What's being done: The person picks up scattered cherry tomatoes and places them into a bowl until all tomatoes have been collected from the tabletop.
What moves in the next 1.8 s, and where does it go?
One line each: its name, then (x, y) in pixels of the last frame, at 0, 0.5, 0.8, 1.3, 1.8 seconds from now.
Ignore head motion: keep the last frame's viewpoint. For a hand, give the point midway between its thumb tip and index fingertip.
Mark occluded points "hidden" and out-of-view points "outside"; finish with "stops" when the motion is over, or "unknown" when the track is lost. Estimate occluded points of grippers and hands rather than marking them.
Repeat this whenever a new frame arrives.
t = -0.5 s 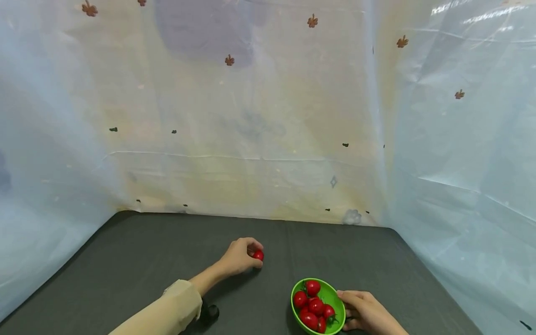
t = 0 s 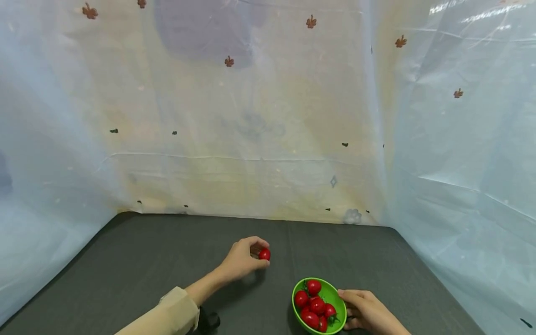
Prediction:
red cherry tomato: (264, 255) (277, 256) (292, 261) (310, 276) hidden
left hand: (266, 256) (280, 259) (294, 264) (313, 280) unknown

